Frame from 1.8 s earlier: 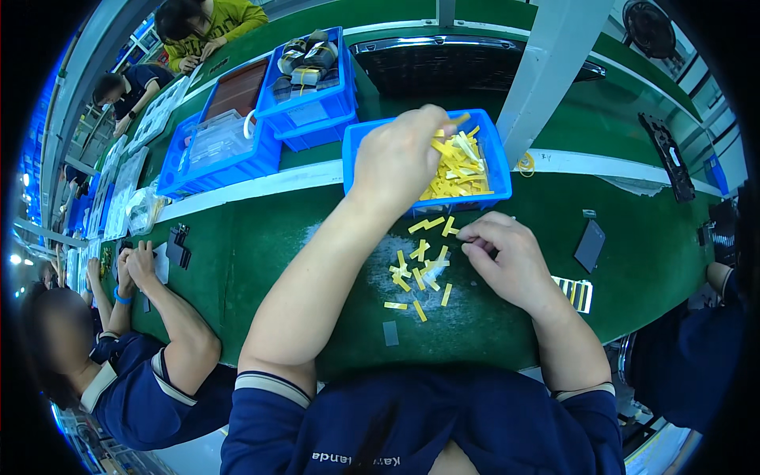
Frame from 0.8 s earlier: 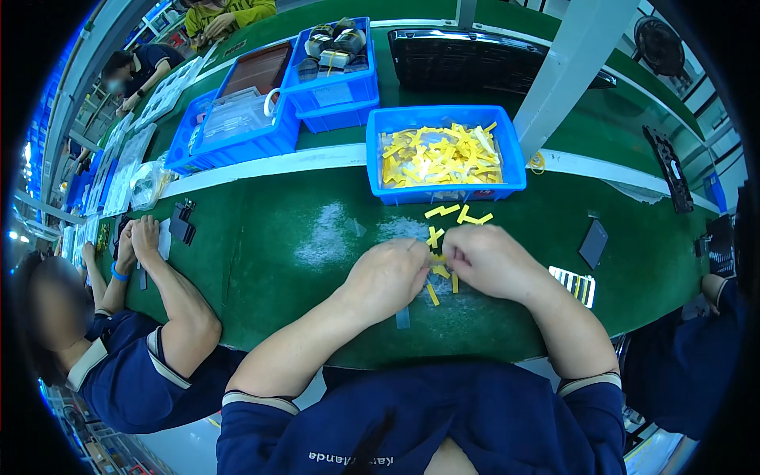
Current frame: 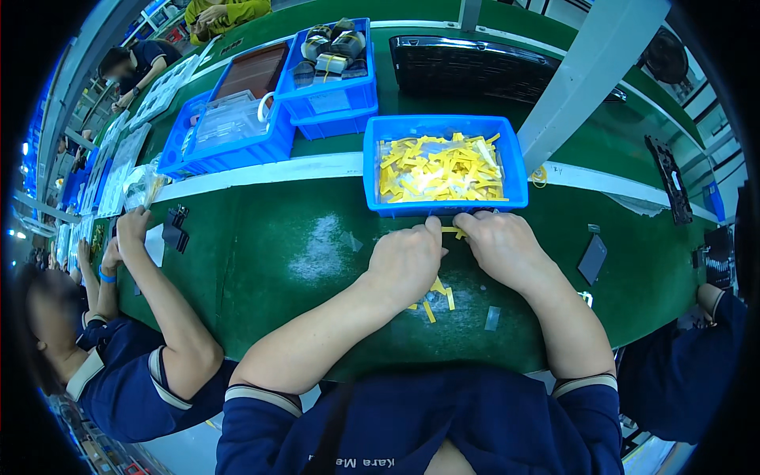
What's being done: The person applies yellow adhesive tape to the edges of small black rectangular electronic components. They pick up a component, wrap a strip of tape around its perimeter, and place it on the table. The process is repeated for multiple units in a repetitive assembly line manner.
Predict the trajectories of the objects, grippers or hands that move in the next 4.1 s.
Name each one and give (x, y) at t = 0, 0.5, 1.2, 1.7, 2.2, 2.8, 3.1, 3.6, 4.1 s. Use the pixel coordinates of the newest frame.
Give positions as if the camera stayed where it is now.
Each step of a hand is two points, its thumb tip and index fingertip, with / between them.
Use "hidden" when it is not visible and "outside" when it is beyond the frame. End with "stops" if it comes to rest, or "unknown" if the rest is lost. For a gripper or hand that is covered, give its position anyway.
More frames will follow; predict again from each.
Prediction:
bunch of yellow tape backing strips: (439, 267) (436, 285) (426, 279) (430, 285) (430, 274) (424, 311) (424, 311) (424, 311) (418, 316)
left hand: (443, 255)/(430, 235) (445, 224)/(439, 224) (407, 280)/(406, 262) (422, 290)/(413, 274) (420, 286)/(416, 280) (429, 260)/(430, 253) (432, 249)/(427, 241) (416, 277)/(416, 262) (400, 324)/(394, 317)
right hand: (476, 237)/(466, 225) (488, 218)/(494, 216) (441, 278)/(428, 261) (443, 284)/(438, 276) (446, 269)/(447, 268) (459, 240)/(460, 231) (463, 240)/(465, 242) (459, 242)/(461, 232) (460, 283)/(462, 278)

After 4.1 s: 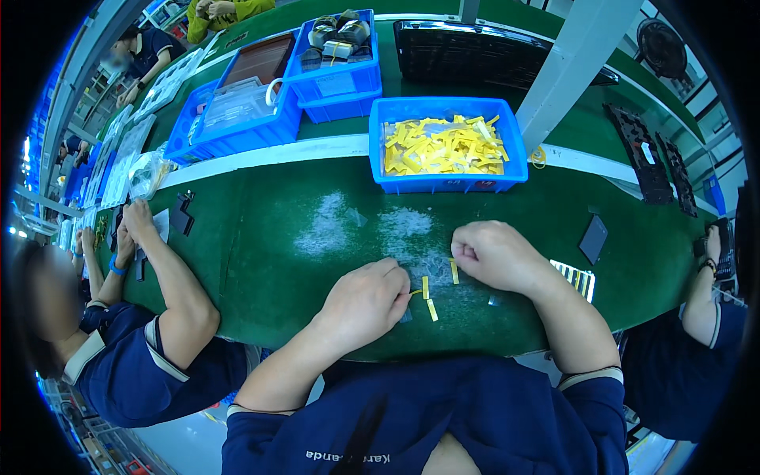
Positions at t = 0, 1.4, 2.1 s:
bunch of yellow tape backing strips: (423, 291) (429, 305) (433, 312)
left hand: (404, 301)/(399, 293) (432, 307)/(431, 279) (433, 319)/(429, 301)
right hand: (464, 260)/(465, 256) (501, 290)/(500, 287) (500, 277)/(499, 262)

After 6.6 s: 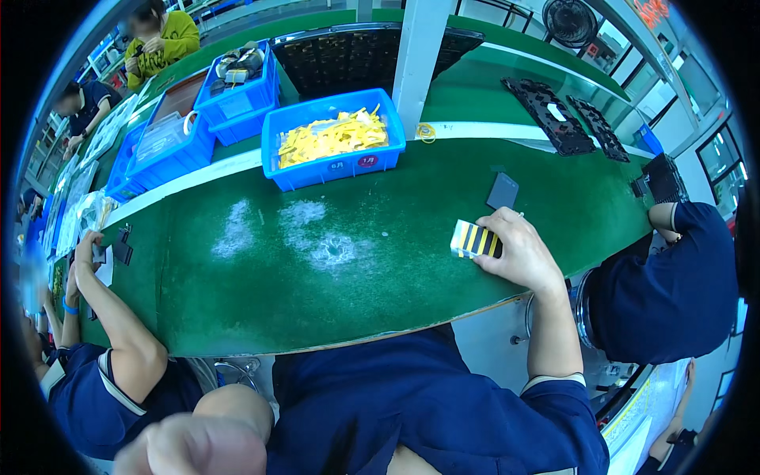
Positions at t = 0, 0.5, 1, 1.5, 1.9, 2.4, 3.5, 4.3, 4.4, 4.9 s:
stack of yellow-and-black striped tape sheets: (477, 241) (413, 268) (386, 261) (360, 241) (354, 217) (359, 224) (365, 226) stops
yellow rubber band: hidden hidden hidden hidden (409, 209) (428, 175) (427, 179) (433, 132) (420, 131) hidden
right hand: (482, 258)/(482, 225) (436, 282)/(419, 229) (402, 282)/(383, 234) (391, 256)/(373, 205) (406, 221)/(399, 202) (441, 165)/(434, 154) (435, 153)/(435, 151) (444, 116)/(446, 115) (436, 124)/(436, 126) (366, 174)/(355, 180)

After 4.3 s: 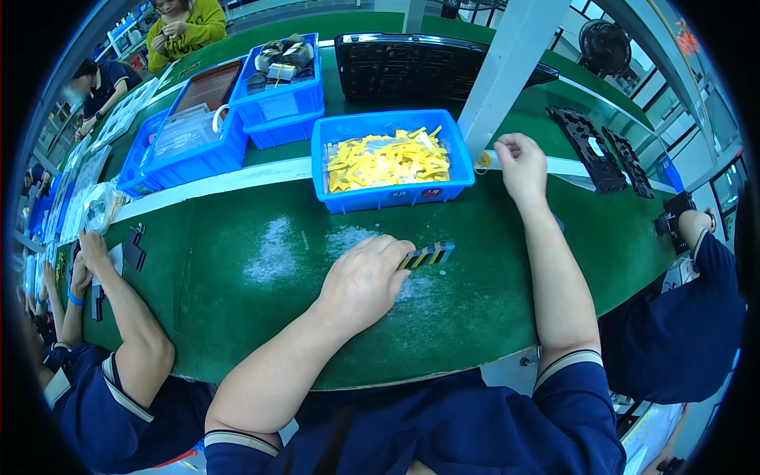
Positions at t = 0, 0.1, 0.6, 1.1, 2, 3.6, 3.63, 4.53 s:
stack of yellow-and-black striped tape sheets: (424, 256) (421, 257) (422, 259) (408, 231) (471, 201) (469, 206) stops
left hand: (405, 271)/(408, 252) (404, 272)/(407, 253) (406, 268)/(408, 253) (401, 233)/(400, 219) (414, 270)/(415, 251) (407, 274)/(408, 254) stops
right hand: (500, 145)/(501, 144) (495, 156)/(494, 157) (426, 205)/(411, 209) (416, 231)/(414, 227) (472, 187)/(473, 181) (482, 194)/(476, 174) (484, 192)/(477, 173) (476, 173)/(473, 169)

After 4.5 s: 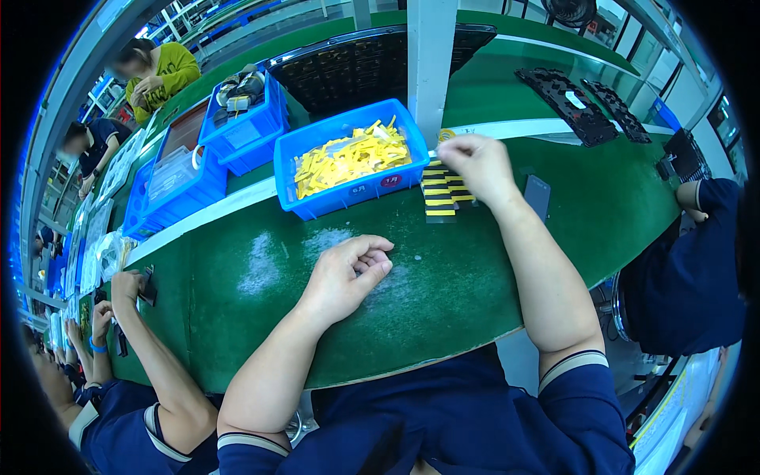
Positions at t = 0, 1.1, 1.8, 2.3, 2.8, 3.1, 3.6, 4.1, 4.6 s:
small black rectangular battery: (537, 197) (537, 197) (535, 200) (516, 235) (477, 274) (403, 265) (396, 264) (393, 267) (328, 322)
black plastic tray with white label: (568, 104) (568, 104) (568, 104) (568, 104) (568, 104) (571, 105) (557, 157) (554, 227) (514, 205)
left hand: (387, 266)/(387, 248) (387, 261)/(388, 247) (386, 259)/(386, 246) (398, 282)/(399, 270) (452, 275)/(453, 261) (387, 271)/(391, 259) (382, 268)/(388, 258) (378, 263)/(383, 251) (317, 313)/(316, 294)
right hand: (442, 153)/(440, 150) (520, 179)/(521, 170) (513, 212)/(548, 176) (492, 244)/(517, 190) (475, 270)/(478, 214) (553, 148)/(571, 132) (587, 194)/(593, 186) (607, 272)/(614, 263) (608, 293)/(621, 271)

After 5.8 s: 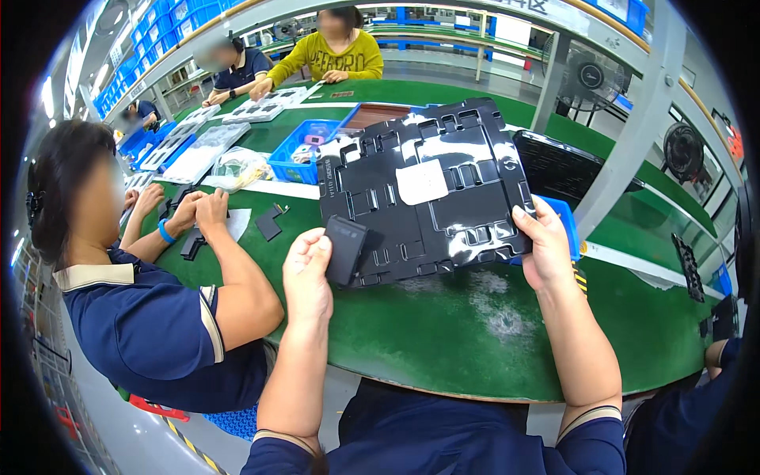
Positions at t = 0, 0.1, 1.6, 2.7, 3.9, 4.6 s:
small black rectangular battery: (343, 249) (345, 241) (319, 148) hidden hidden hidden
black plastic tray with white label: (424, 192) (416, 191) (346, 118) (344, 116) hidden hidden
left hand: (321, 237)/(323, 228) (323, 229)/(326, 222) (315, 145)/(304, 137) (347, 146)/(346, 135) (569, 409)/(593, 404) (606, 405)/(615, 404)
right hand: (513, 207)/(508, 193) (502, 200)/(497, 188) (480, 377)/(474, 364) (475, 369)/(472, 361) (682, 327)/(689, 327) (704, 327)/(711, 330)

